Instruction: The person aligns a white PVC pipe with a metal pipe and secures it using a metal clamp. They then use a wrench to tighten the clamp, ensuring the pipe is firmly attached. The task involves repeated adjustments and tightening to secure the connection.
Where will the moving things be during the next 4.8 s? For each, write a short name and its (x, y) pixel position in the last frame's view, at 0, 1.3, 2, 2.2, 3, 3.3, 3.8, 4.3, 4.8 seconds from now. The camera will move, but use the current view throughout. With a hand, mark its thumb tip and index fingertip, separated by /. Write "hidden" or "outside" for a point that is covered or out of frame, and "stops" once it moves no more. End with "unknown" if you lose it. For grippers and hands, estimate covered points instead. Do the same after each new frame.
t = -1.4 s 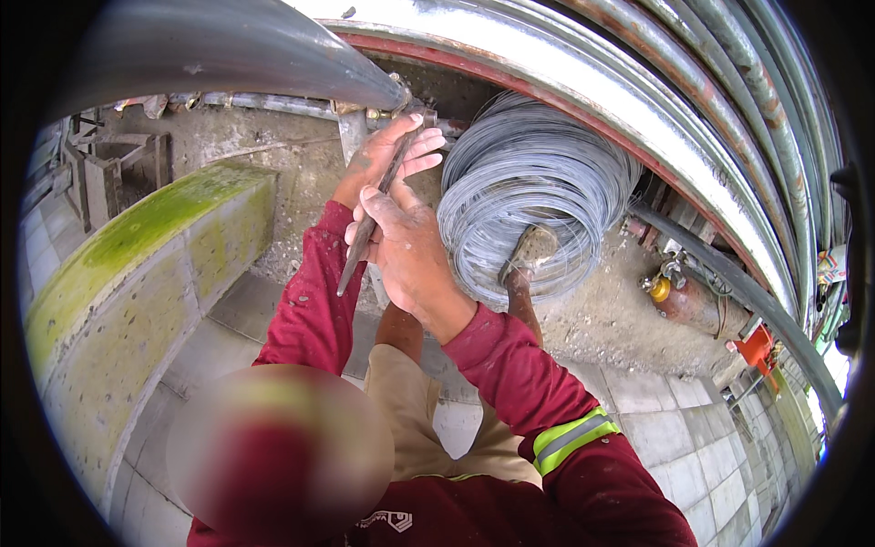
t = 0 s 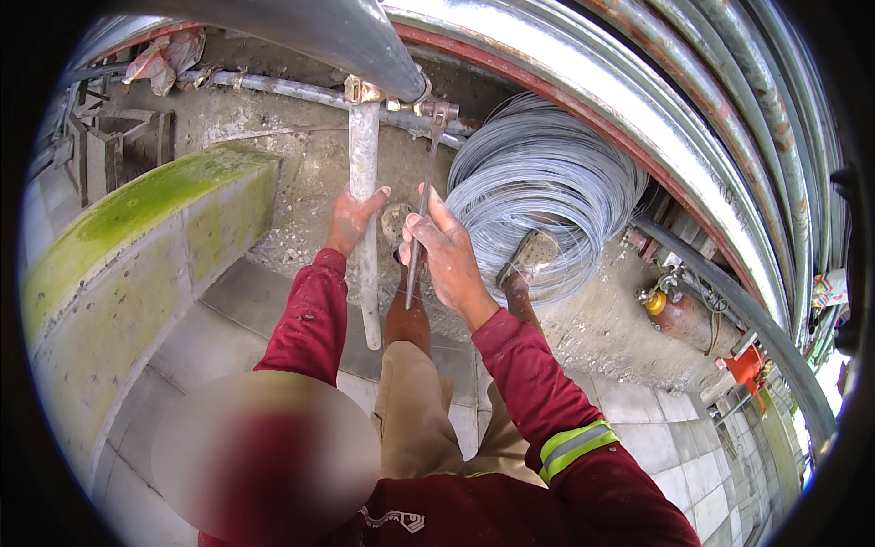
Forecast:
metal ratchet wrench: (425, 202) (467, 178) (464, 174) (457, 177) (474, 99) (463, 113) (440, 149) (486, 145) (487, 177)
short white pipe: (364, 205) (370, 180) (359, 189) (348, 189) (340, 208) (341, 209) (334, 212) (328, 229) (313, 227)
left hand: (387, 192)/(375, 192) (390, 253)/(384, 247) (378, 283)/(386, 285) (374, 275)/(381, 276) (374, 274)/(381, 278) (374, 273)/(380, 279) (371, 274)/(379, 278) (371, 273)/(378, 279) (356, 271)/(372, 280)
right hand: (415, 218)/(424, 186) (460, 218)/(463, 193) (459, 218)/(457, 197) (444, 209)/(445, 191) (485, 66)/(468, 79) (472, 79)/(456, 90) (438, 141)/(436, 138) (447, 108)/(442, 117) (456, 122)/(447, 131)

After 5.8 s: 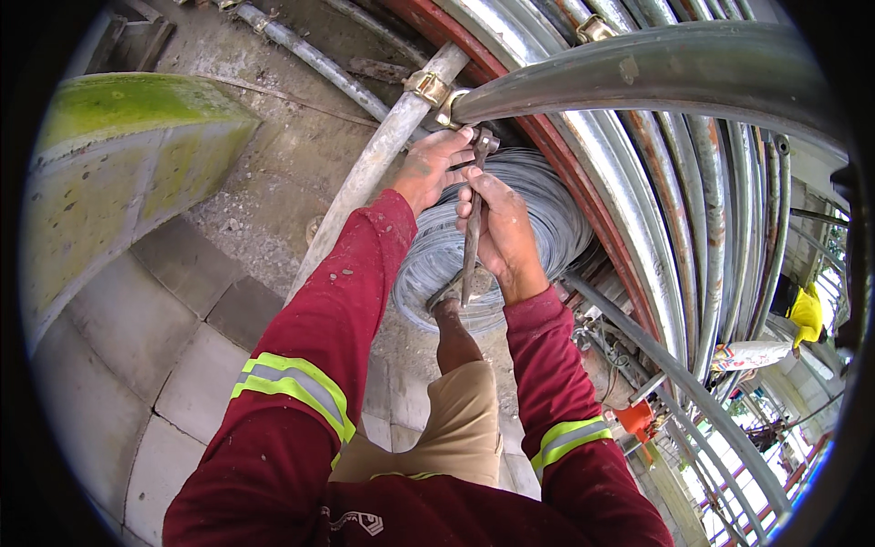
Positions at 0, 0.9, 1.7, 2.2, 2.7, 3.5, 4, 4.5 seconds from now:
metal ratchet wrench: (474, 213) (489, 211) (480, 223) (439, 187) (477, 217) (489, 213) (480, 215) (450, 176)
left hand: (467, 127)/(477, 134) (502, 188)/(494, 205) (495, 272)/(488, 282) (433, 221)/(425, 224) (475, 262)/(470, 269) (494, 257)/(490, 262) (485, 260)/(480, 270) (428, 208)/(423, 207)
right hand: (478, 171)/(466, 175) (504, 129)/(478, 147) (507, 125)/(484, 151) (495, 123)/(474, 154) (509, 125)/(486, 155) (515, 125)/(494, 156) (515, 128)/(491, 160) (502, 122)/(486, 160)

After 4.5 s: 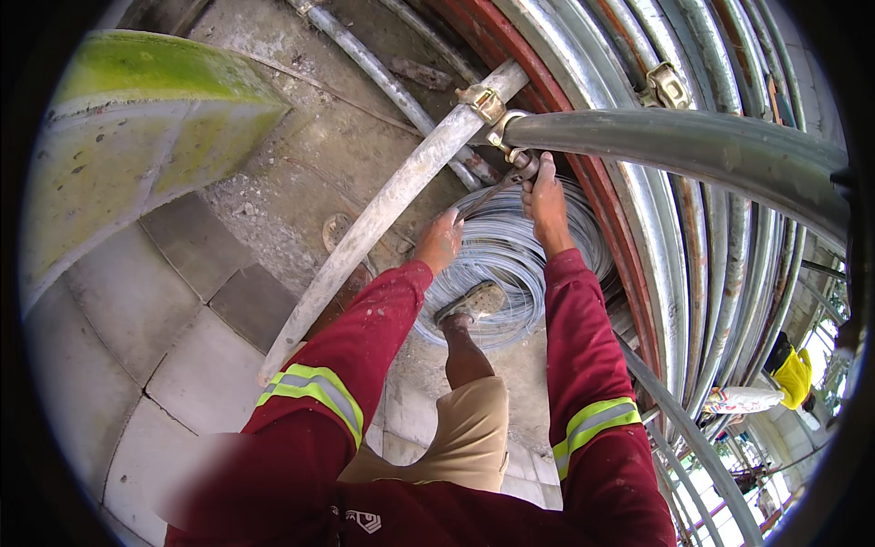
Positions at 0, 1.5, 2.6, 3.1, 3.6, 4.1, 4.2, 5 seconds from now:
metal ratchet wrench: (487, 197) (500, 196) (474, 225) (589, 200) (507, 242) (542, 198) (542, 200) (523, 185)
short white pipe: (386, 205) (417, 187) (406, 203) (404, 199) (411, 190) stops
left hand: (459, 226)/(454, 224) (381, 233)/(354, 211) (387, 268)/(361, 248) (385, 264)/(359, 244) stops
right hand: (547, 151)/(526, 187) (478, 204)/(485, 195) (476, 221)/(478, 208) (573, 177)/(564, 183) (505, 239)/(507, 223) (531, 177)/(528, 176) (528, 173)/(527, 170) (520, 160)/(510, 159)

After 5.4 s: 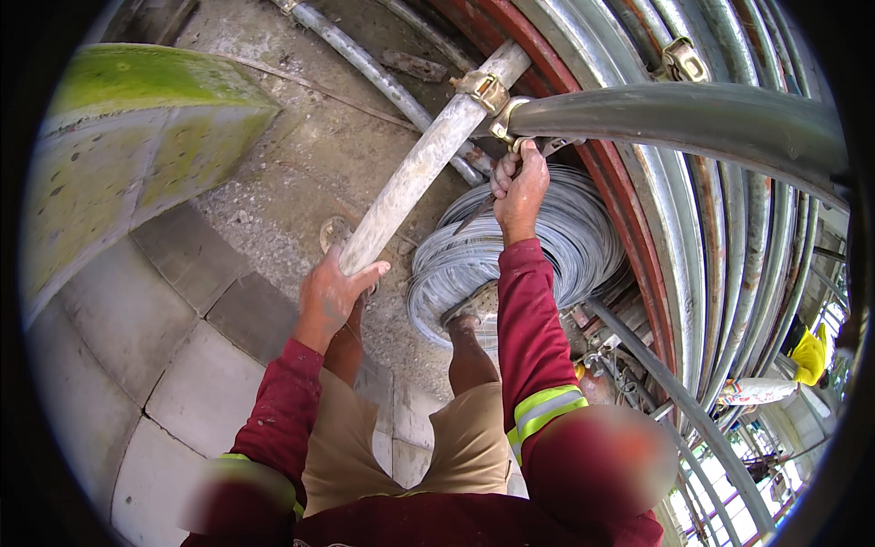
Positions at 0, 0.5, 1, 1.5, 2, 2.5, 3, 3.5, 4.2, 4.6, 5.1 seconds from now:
metal ratchet wrench: (511, 181) (495, 189) (516, 173) (507, 231) (488, 193) (543, 222) (568, 221) (605, 190) (612, 170) (605, 173) (619, 161)
short white pipe: (402, 189) (397, 189) (400, 179) (404, 173) (403, 177) (400, 180) (376, 194) stops
left hand: (382, 267)/(346, 256) (379, 268)/(339, 256) (371, 262)/(337, 250) (367, 258)/(340, 247) (371, 257)/(342, 249) (371, 259)/(340, 250) (478, 234)/(464, 209) (540, 170)/(544, 160) (547, 160)/(545, 154) stops
right hand: (526, 141)/(513, 145) (527, 144)/(518, 147) (525, 149)/(516, 151) (522, 204)/(505, 199) (495, 180)/(483, 176) (537, 178)/(528, 179) (572, 190)/(558, 189) (656, 197)/(626, 172) (663, 214)/(645, 174) (658, 184)/(648, 176) (666, 175)/(657, 173)

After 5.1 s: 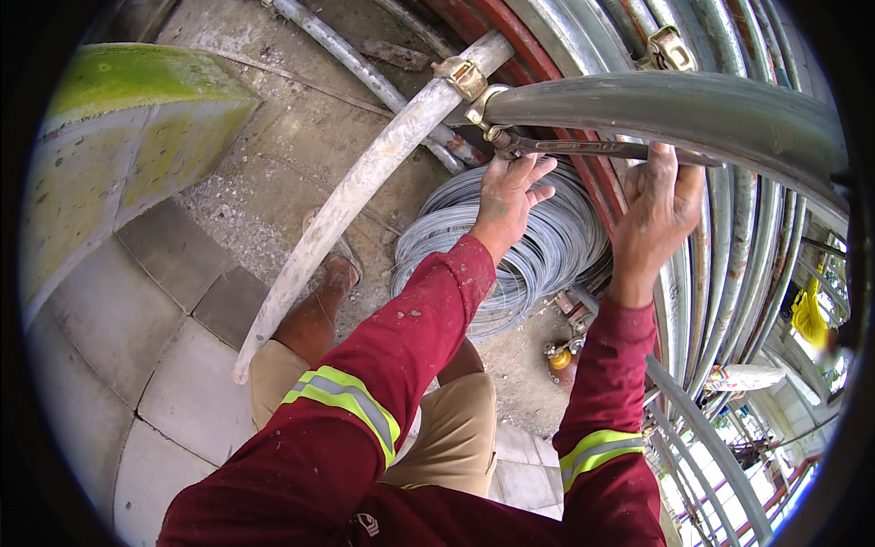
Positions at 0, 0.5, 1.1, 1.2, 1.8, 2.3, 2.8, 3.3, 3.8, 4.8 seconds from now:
metal ratchet wrench: (602, 149) (579, 177) (554, 191) (587, 138) (524, 226) (561, 203) (542, 215) (576, 184) (578, 159) (581, 144)
right hand: (649, 163)/(640, 162) (623, 211)/(620, 202) (626, 171)/(622, 167) (650, 141)/(640, 137) (550, 255)/(554, 242) (587, 228)/(585, 217) (554, 250)/(561, 235) (598, 186)/(596, 184) (607, 168)/(605, 160) (632, 149)/(622, 147)

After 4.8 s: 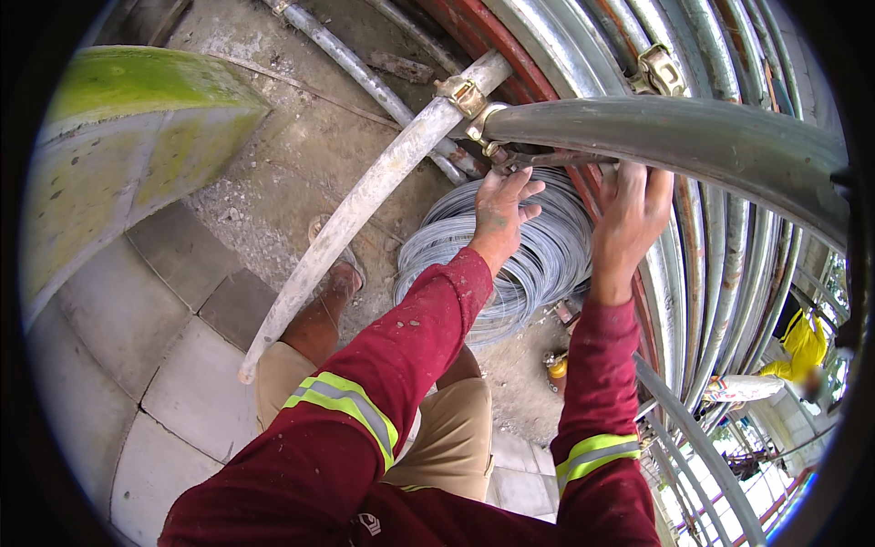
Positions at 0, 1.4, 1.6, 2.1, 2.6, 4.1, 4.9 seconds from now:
metal ratchet wrench: (574, 159) (558, 154) (532, 212) (563, 167) (555, 149) (469, 237) (554, 161)
left hand: (521, 165)/(516, 165) (524, 172)/(517, 164) (514, 171)/(510, 165) (527, 166)/(513, 158) (529, 168)/(517, 162) (474, 163)/(498, 168) (325, 331)/(346, 323)
right hand: (620, 165)/(612, 162) (617, 156)/(613, 159) (564, 231)/(562, 214) (590, 189)/(589, 179) (615, 152)/(614, 148) (427, 311)/(430, 298) (591, 174)/(596, 167)

